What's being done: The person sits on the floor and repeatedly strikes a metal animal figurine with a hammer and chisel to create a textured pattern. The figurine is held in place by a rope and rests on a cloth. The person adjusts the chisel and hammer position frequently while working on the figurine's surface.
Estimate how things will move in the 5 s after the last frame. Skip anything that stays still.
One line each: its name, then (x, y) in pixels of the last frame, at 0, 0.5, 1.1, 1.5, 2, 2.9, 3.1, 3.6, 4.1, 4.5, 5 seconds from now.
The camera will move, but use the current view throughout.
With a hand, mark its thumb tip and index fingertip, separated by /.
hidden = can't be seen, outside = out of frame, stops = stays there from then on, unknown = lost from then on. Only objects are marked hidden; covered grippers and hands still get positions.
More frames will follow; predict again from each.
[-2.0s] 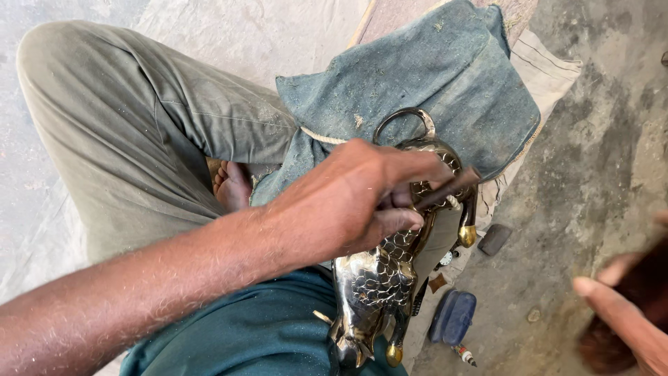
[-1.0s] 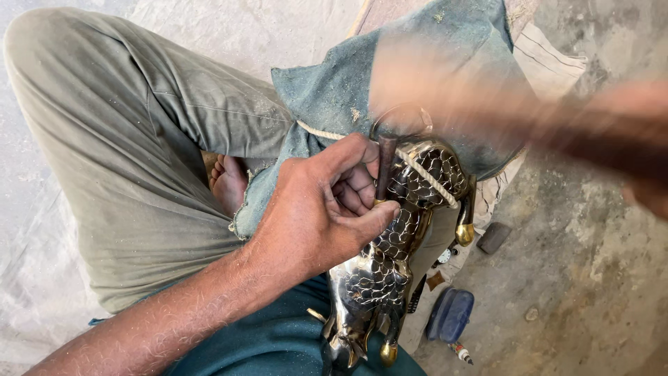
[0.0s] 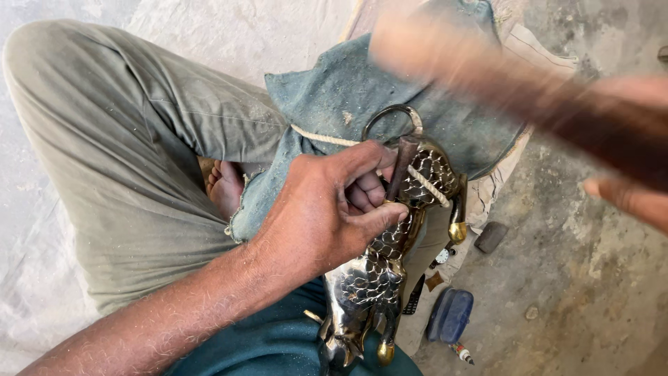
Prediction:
small metal chisel: (401, 169) (351, 129) (445, 231) (454, 243) (449, 228) (411, 165) (381, 157) (379, 160) (420, 169) (432, 176) (462, 217)
wooden mallet stick: (532, 96) (581, 185) (564, 329) (553, 318) (599, 303) (653, 85) outside (597, 38) (574, 176) (661, 275) (642, 328)
left hand: (403, 216)/(391, 182) (370, 182)/(359, 145) (408, 249)/(466, 225) (403, 247)/(483, 235) (408, 239)/(467, 218) (393, 208)/(409, 156) (387, 196)/(380, 160) (388, 203)/(377, 156) (407, 211)/(418, 154) (412, 219)/(434, 165) (430, 231)/(485, 212)
right hand: (571, 180)/(561, 140) (535, 253)/(557, 223) (496, 337)/(540, 297) (481, 326)/(499, 327) (549, 332)/(561, 329) (600, 238)/(615, 200) (619, 227)/(628, 193) (580, 166)/(560, 114) (598, 228)/(603, 184) (599, 253)/(636, 214) (567, 331)/(616, 274)

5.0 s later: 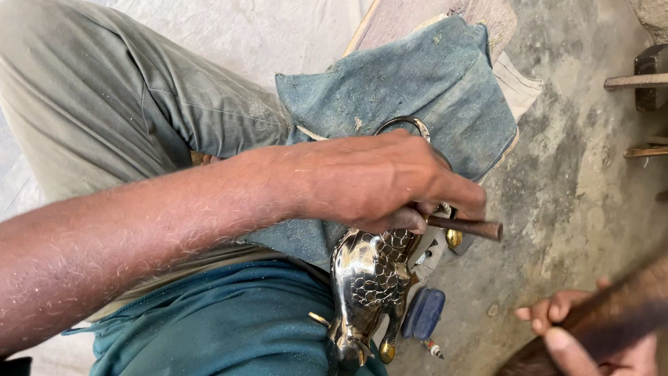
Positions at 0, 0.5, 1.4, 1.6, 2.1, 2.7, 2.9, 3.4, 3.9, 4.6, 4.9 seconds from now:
small metal chisel: (464, 226) (458, 253) (447, 189) (439, 178) (390, 154) (427, 167) (441, 181) (454, 233) (402, 153) (426, 162) (461, 183)
wooden mallet stick: (600, 324) (521, 322) (598, 200) (552, 209) (602, 83) (546, 170) (552, 207) (522, 270) (641, 145) (545, 97) (610, 240)
left hand: (434, 237)/(485, 221) (425, 228)/(489, 245) (417, 215)/(452, 172) (413, 209)/(439, 165) (398, 196)/(389, 155) (410, 208)/(423, 156) (420, 215)/(442, 164) (423, 245)/(476, 221) (406, 193)/(398, 151) (416, 202)/(419, 149) (426, 208)/(455, 167)
right hand: (539, 327)/(580, 278) (483, 334)/(500, 342) (550, 277)/(578, 238) (556, 257)/(591, 216) (593, 181)/(626, 197) (561, 226)/(556, 180) (558, 259)/(577, 213) (516, 302)/(547, 283) (566, 251)/(583, 252) (566, 189)/(562, 156) (549, 248)/(540, 238)

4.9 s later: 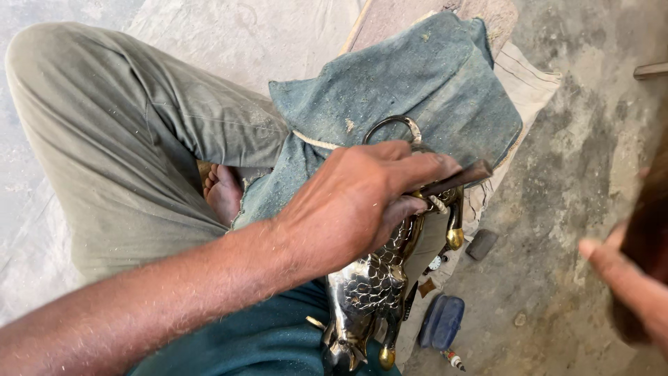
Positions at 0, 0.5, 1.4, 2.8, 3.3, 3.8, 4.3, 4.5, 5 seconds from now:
small metal chisel: (456, 181) (458, 228) (468, 243) (388, 156) (388, 164) (374, 164) (379, 167) (383, 174) (434, 172)
wooden mallet stick: (645, 240) (595, 328) (521, 324) (602, 357) (653, 76) outside (610, 106) (587, 95) outside
left hand: (421, 208)/(449, 164) (420, 238)/(470, 210) (448, 221)/(513, 238) (391, 194)/(387, 157) (396, 201)/(382, 153) (395, 197)/(371, 179) (397, 196)/(376, 169) (402, 199)/(385, 171) (426, 206)/(428, 161)
right hand: (574, 250)/(566, 240) (536, 292)/(574, 292) (459, 334)/(483, 327) (565, 285)/(575, 280) (588, 203)/(584, 184) (567, 135)/(568, 128) (578, 200)/(599, 170) (566, 211)/(585, 179) (573, 227)/(601, 220)

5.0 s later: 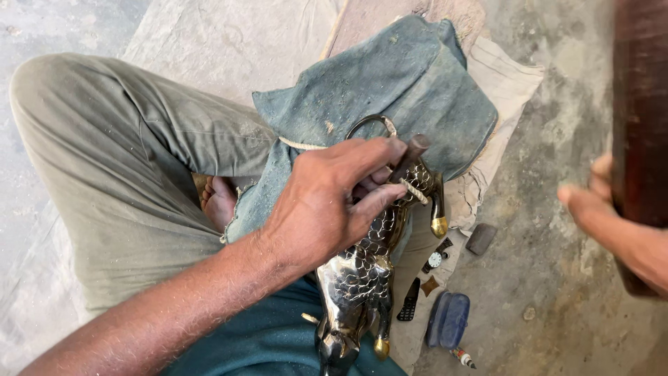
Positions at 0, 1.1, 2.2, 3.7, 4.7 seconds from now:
small metal chisel: (408, 160) (444, 198) (454, 224) (420, 211) (390, 159)
wooden mallet stick: (641, 141) (531, 242) (519, 321) (498, 268) (547, 257)
left hand: (404, 192)/(402, 150) (406, 203)/(447, 179) (412, 233)/(452, 215) (382, 220)/(427, 198) (387, 198)/(387, 147)
right hand: (559, 208)/(584, 199) (500, 296)/(511, 283) (439, 316)/(459, 311) (476, 310)/(490, 309) (499, 267)/(522, 248)

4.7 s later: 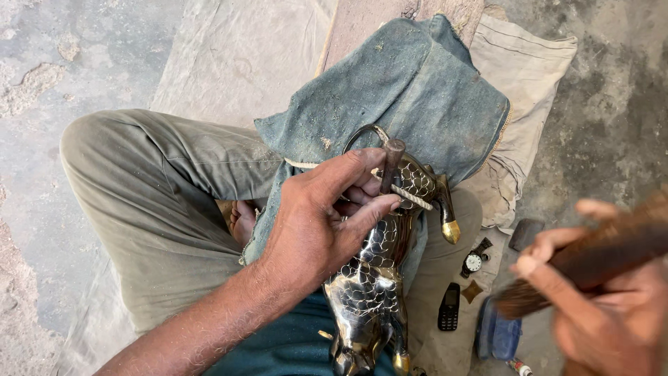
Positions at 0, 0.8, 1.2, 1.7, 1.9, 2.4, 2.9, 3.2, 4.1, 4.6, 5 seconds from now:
small metal chisel: (390, 167) (370, 171) (381, 171) (403, 174) (423, 170) (447, 186) (461, 223) (457, 247) (442, 185) (416, 172) (371, 185)
wooden mallet stick: (595, 256) (582, 70) (636, 92) (503, 115) (524, 141) (572, 178) (564, 318) (565, 350) (615, 206) (553, 101) (499, 71)
left hand: (393, 208)/(385, 156) (390, 203)/(366, 179) (399, 206)/(377, 178) (406, 210)/(398, 170) (415, 211)/(407, 174) (414, 217)/(443, 175) (422, 212)/(470, 206) (423, 214)/(458, 228) (414, 216)/(435, 172) (406, 213)/(402, 169) (391, 209)/(369, 192)
right hand: (539, 270)/(562, 247) (518, 141)/(524, 97) (553, 157)/(557, 108) (546, 173)/(557, 107) (553, 191)/(564, 125) (544, 252)/(552, 237) (515, 316)/(541, 287) (494, 344)/(503, 319) (552, 249)/(575, 228) (518, 173)/(519, 132) (514, 140)/(499, 99)

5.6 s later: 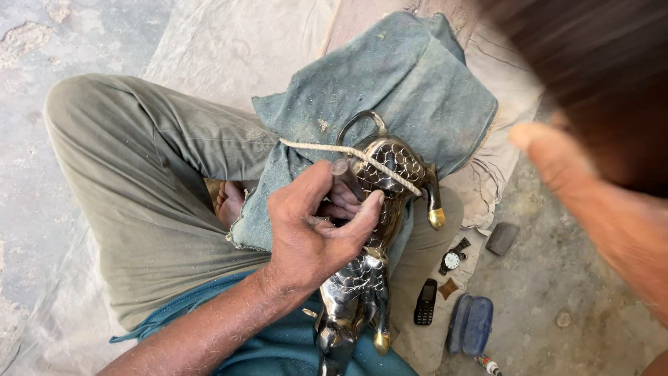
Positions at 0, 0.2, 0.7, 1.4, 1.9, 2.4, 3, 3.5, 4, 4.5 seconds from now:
small metal chisel: (350, 181) (348, 185) (312, 124) (410, 186) (434, 227) (442, 230) (447, 239) (446, 241) (453, 233) (436, 243)
wooden mallet stick: (595, 84) (446, 160) (438, 258) (431, 256) (474, 282) (487, 304) (464, 307) (452, 288) (465, 287) (457, 305)
left hand: (376, 196)/(345, 202) (376, 196)/(348, 193) (342, 164)/(335, 140) (396, 214)/(418, 177) (400, 218)/(447, 215) (432, 193)/(460, 215) (442, 203)/(424, 212) (425, 203)/(411, 217) (429, 206)/(431, 212) (432, 206)/(425, 221)
right hand: (505, 109)/(514, 93) (559, 186)/(574, 133) (418, 261)/(431, 247) (407, 264)/(416, 253) (449, 319)/(467, 304) (418, 309)/(446, 293) (398, 310)/(415, 308) (412, 306)/(423, 305) (420, 310)/(433, 308) (409, 305)/(423, 305)

